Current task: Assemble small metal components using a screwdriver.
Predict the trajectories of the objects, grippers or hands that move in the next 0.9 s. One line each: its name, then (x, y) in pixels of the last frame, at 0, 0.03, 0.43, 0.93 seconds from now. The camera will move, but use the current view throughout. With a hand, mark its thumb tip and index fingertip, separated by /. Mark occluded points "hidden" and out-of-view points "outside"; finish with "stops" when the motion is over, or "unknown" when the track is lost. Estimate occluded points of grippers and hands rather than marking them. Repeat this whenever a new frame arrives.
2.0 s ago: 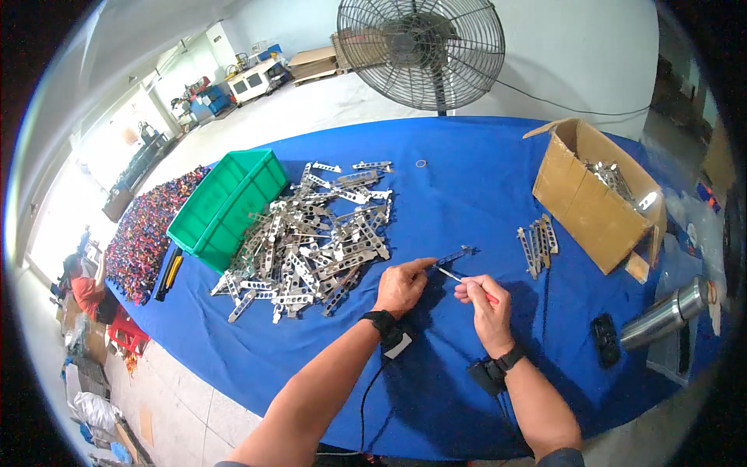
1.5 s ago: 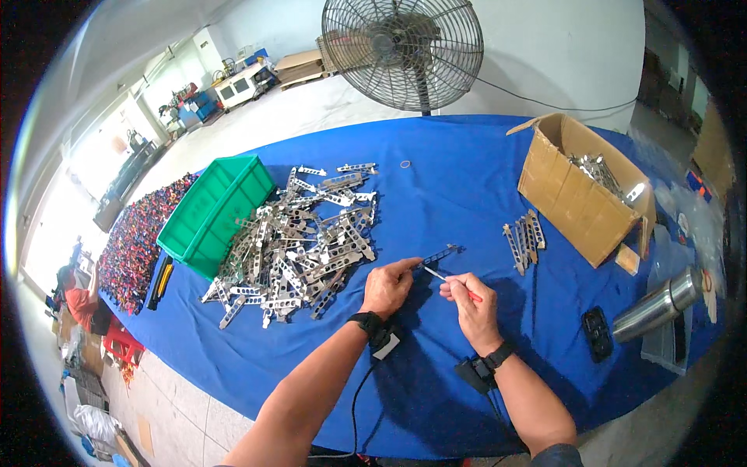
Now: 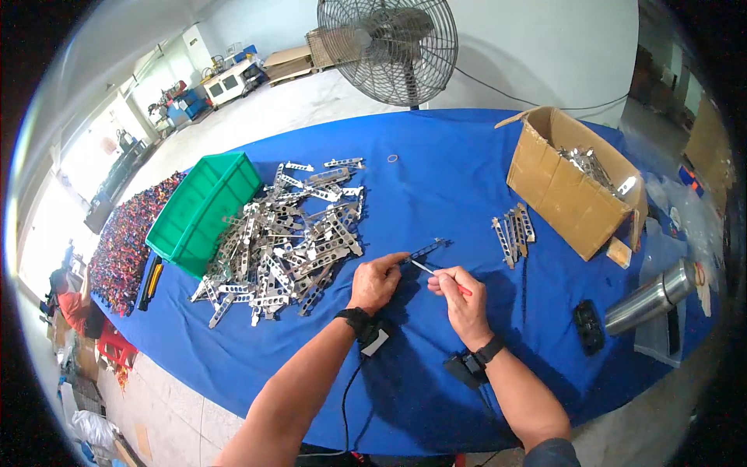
thin metal tool with red handle: (441, 277) (442, 278) (441, 279) (495, 261)
perforated metal strip: (425, 250) (426, 250) (426, 250) (455, 246)
right hand: (444, 274)/(435, 278) (445, 275)/(435, 279) (444, 274)/(435, 280) (501, 251)/(492, 263)

